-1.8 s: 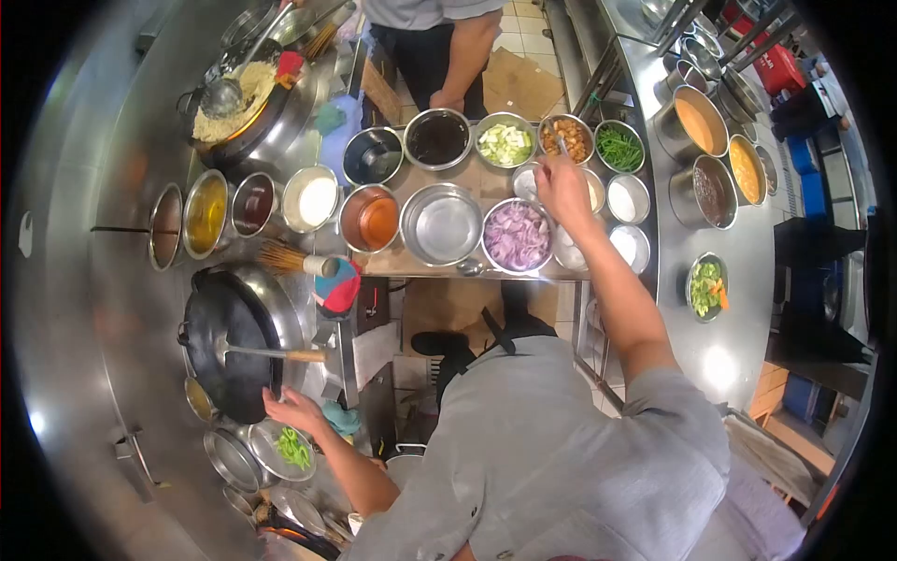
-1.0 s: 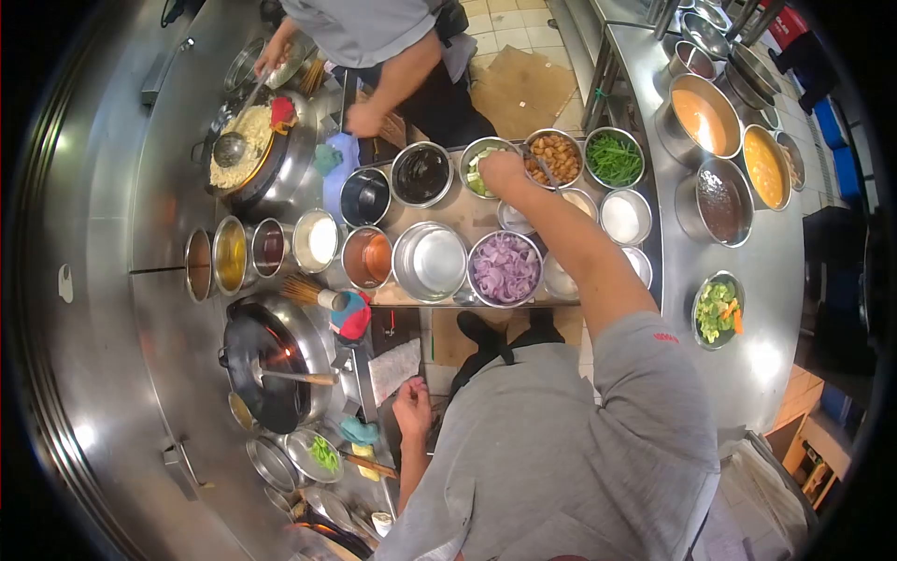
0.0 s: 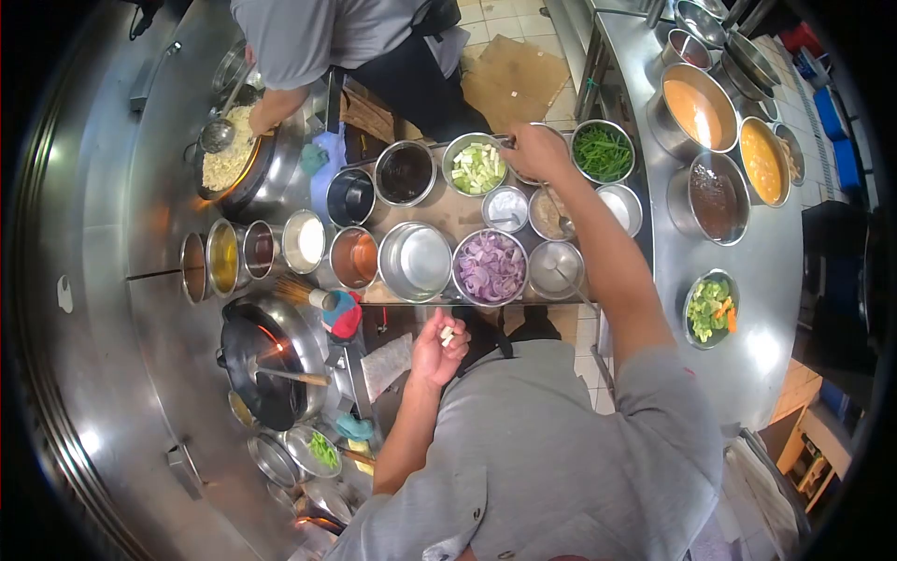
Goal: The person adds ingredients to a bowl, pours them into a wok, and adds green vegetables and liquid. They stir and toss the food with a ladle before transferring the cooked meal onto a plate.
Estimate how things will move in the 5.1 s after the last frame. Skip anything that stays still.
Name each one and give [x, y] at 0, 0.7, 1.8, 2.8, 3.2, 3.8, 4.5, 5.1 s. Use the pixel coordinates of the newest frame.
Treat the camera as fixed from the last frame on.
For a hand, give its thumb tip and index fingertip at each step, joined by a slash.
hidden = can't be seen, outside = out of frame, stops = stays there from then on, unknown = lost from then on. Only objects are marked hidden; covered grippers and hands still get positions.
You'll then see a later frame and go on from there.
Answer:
steel bowl for marinated meat: hidden hidden [718, 309] [718, 309] [718, 309] [718, 309] [727, 296] [511, 319]
long steel spoon: [559, 215] [565, 203] [568, 195] stops
steel serving spoon: [503, 140] hidden [593, 181] [289, 308] hidden hidden hidden hidden
white scallion pieces: [447, 335] [444, 345] [433, 352] hidden hidden hidden hidden hidden
marinated meat pieces: hidden hidden [716, 309] [716, 309] [716, 309] [716, 309] [722, 297] [509, 315]
left hand: [434, 311]/[448, 324] [437, 323]/[448, 333] [428, 331]/[437, 339] [254, 403]/[261, 399] [273, 424]/[272, 420] [404, 378]/[403, 370] [705, 300]/[694, 299] [482, 342]/[481, 341]
right hand: [508, 150]/[512, 140] [592, 166]/[590, 166] [605, 181]/[600, 179] [289, 306]/[291, 297] [258, 355]/[253, 352] [569, 227]/[570, 207] [723, 365]/[720, 362] [583, 293]/[583, 281]

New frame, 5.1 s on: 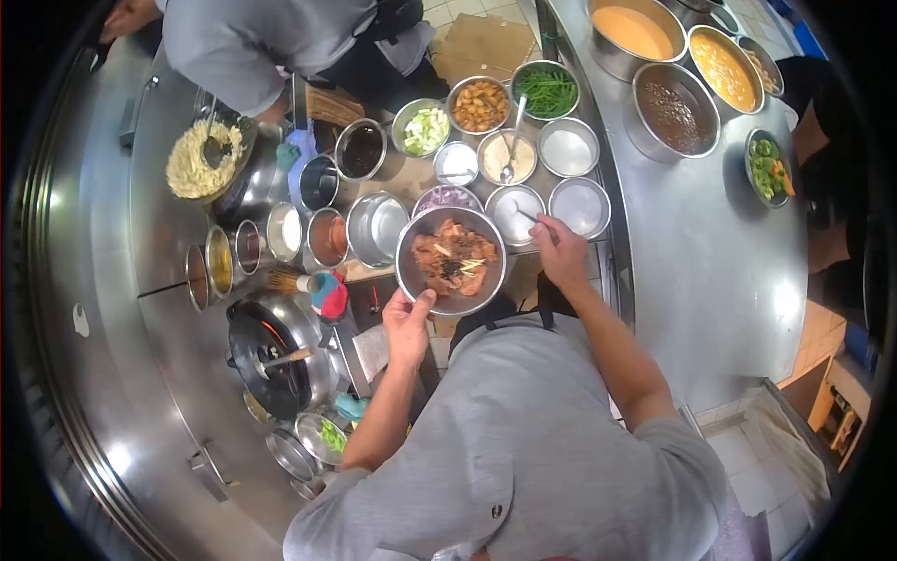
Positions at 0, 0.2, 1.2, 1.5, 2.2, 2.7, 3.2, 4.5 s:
steel bowl for marinated meat: [451, 261] [428, 267] [447, 254] [453, 260] [468, 253] [472, 249] [494, 232] [506, 228]
small steel seasoning spoon: [533, 219] [531, 212] [532, 213] [535, 212] [526, 162] [535, 162] [578, 156] [589, 177]
marinated meat pieces: [453, 258] [432, 268] [452, 255] [460, 261] [472, 254] [476, 250] [498, 236] [507, 233]
left hand: [431, 291]/[431, 290] [416, 297]/[416, 298] [433, 282]/[433, 283] [436, 286]/[434, 288] [446, 277]/[444, 277] [449, 271]/[444, 274] [471, 255]/[466, 256] [482, 250]/[473, 254]
right hand: [539, 230]/[538, 219] [543, 224]/[540, 216] [553, 222]/[550, 216] [558, 217]/[553, 212] [546, 169]/[542, 165] [562, 161]/[556, 160] [602, 170]/[597, 166] [627, 190]/[617, 186]

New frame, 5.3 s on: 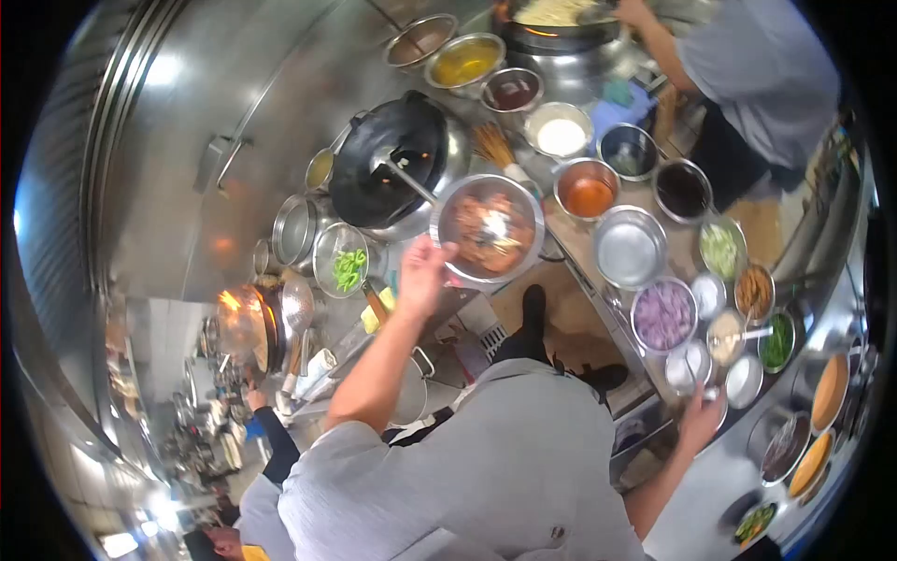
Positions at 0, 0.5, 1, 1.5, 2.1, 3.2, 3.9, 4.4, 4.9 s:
steel ladle with wooden handle: [409, 181] [414, 183] [430, 161] [418, 170] [601, 272] [605, 255] [418, 171] [421, 155] [410, 184]
steel bowl for marinated meat: [488, 230] [345, 173] [360, 158] [350, 152] [488, 260] hidden hidden hidden hidden
small steel seasoning spoon: [694, 373] hidden hidden hidden [632, 356] hidden hidden hidden hidden
marinated meat pieces: [489, 231] [358, 179] [389, 169] stops
left hand: [454, 245]/[449, 247] [336, 181]/[330, 191] [353, 171]/[351, 168] [349, 172]/[346, 172] [461, 274]/[457, 276] [545, 351]/[545, 340] [410, 281]/[381, 264] stops
right hand: [703, 383]/[724, 384] [433, 209]/[439, 186] [439, 195]/[438, 171] [430, 204]/[428, 178] [576, 339]/[593, 316] [601, 318]/[602, 306] [399, 210]/[409, 195] [399, 194]/[408, 173] [401, 217]/[404, 197]

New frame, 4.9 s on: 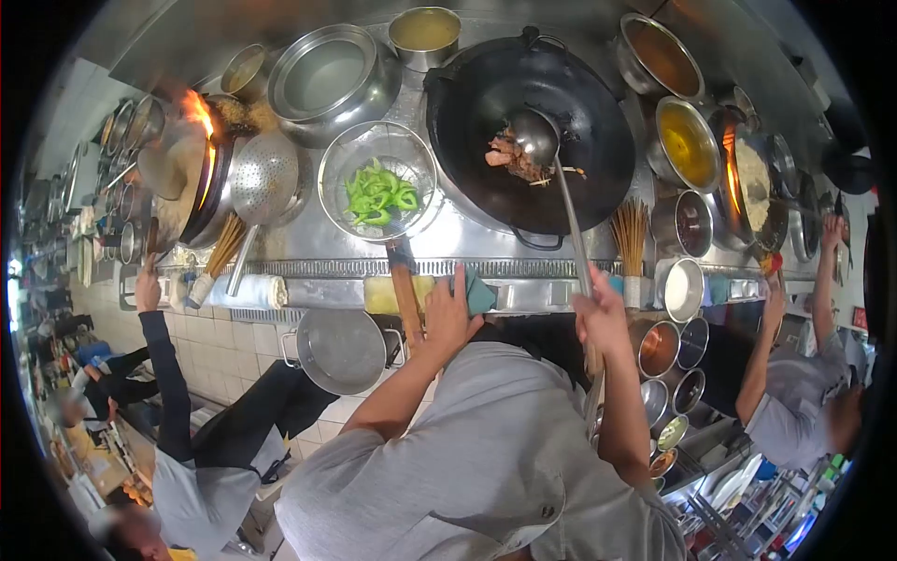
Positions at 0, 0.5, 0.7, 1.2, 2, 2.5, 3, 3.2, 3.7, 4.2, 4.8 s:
steel ladle with wooden handle: [570, 217] [589, 213] [578, 220] [610, 242] [570, 319] [384, 407] [382, 423] [392, 433] [538, 385] [638, 260] [645, 239]
left hand: [477, 319]/[458, 267] [479, 320]/[456, 270] [483, 324]/[457, 278] [485, 390]/[458, 369] [414, 453]/[400, 443] [401, 471]/[395, 468] [411, 475]/[411, 474] [412, 462]/[411, 459] [440, 415]/[432, 415] [548, 332]/[542, 312] [562, 256]/[552, 255]
right hand: [577, 300]/[585, 264] [592, 284]/[603, 249] [586, 289]/[593, 252] [617, 308]/[624, 270] [571, 389]/[586, 351] [413, 431]/[403, 403] [411, 442]/[407, 429] [429, 456]/[419, 436] [598, 431]/[568, 405] [640, 313]/[638, 279] [652, 288]/[651, 271]

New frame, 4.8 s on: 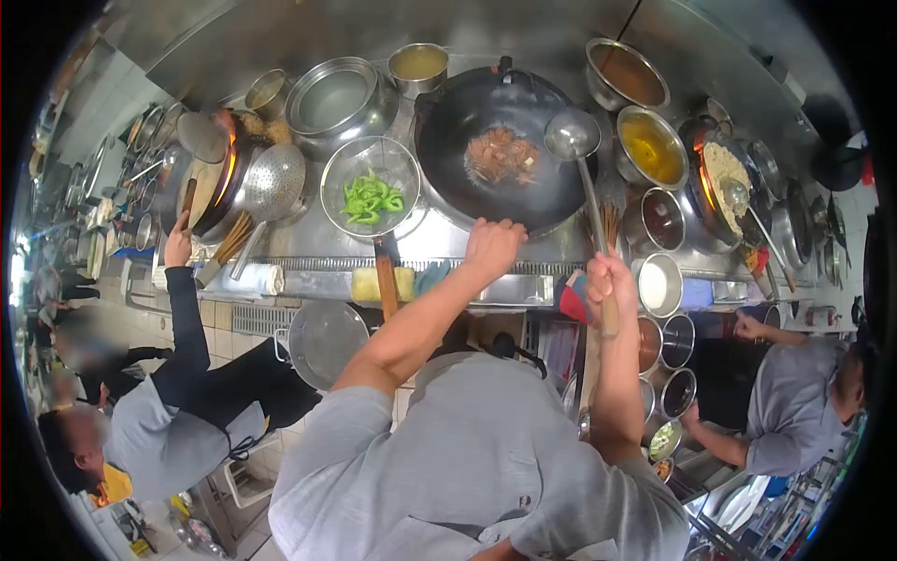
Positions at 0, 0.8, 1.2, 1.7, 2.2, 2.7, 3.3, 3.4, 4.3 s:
steel ladle with wooden handle: [591, 208] [591, 225] [557, 197] [584, 236] [646, 335] [658, 399] [669, 402] [672, 404] [558, 220]
right hand: [603, 251]/[603, 239] [593, 267]/[593, 245] [559, 216]/[566, 196] [599, 308]/[610, 281] [604, 403]/[619, 389] [625, 424]/[632, 418] [640, 429]/[644, 424] [641, 431]/[646, 424] [544, 272]/[550, 259]

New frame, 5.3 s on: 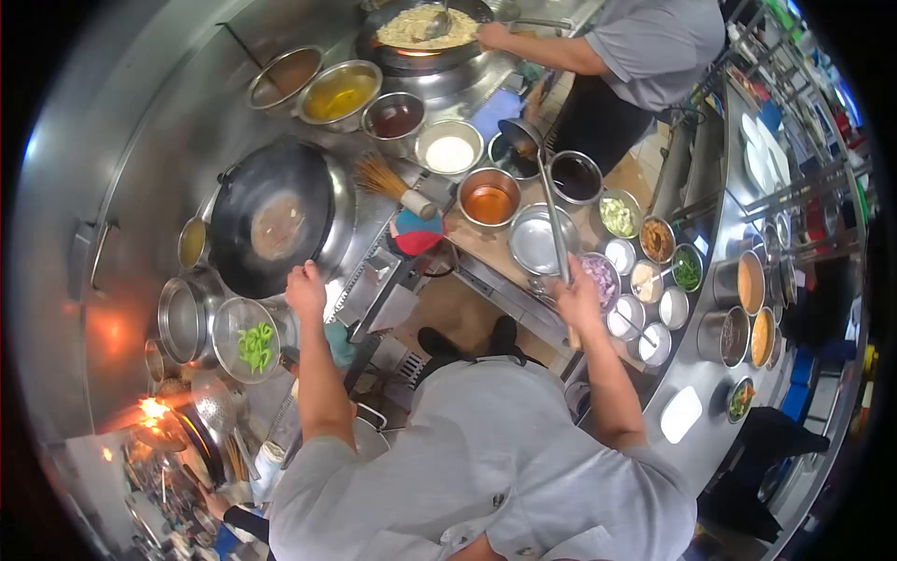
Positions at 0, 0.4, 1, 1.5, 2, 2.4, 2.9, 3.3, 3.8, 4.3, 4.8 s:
steel ladle with wooden handle: [551, 217] [605, 243] [597, 241] [581, 252] [310, 229] [279, 245] [301, 223] [283, 229] [304, 233] [291, 241] [348, 348]
black wok: [272, 219] [281, 212] [276, 216] [252, 226] [228, 247] [220, 254] [212, 258] [212, 259] [214, 253] [226, 243] outside
left hand: [309, 262]/[306, 271] [309, 259]/[306, 272] [310, 259]/[307, 271] [308, 264]/[306, 275] [304, 266]/[304, 274] [300, 270]/[300, 277] [293, 280]/[290, 273] [293, 281]/[289, 274] [293, 279]/[289, 273] [298, 279]/[293, 273] [705, 515]/[754, 486]
right hand: [559, 280]/[569, 251] [594, 305]/[604, 278] [583, 297]/[587, 287] [573, 291]/[573, 280] [333, 251]/[338, 244] [307, 273]/[307, 257] [325, 251]/[330, 231] [303, 242]/[305, 227] [355, 252]/[337, 231] [326, 270]/[325, 244] [412, 383]/[415, 391]

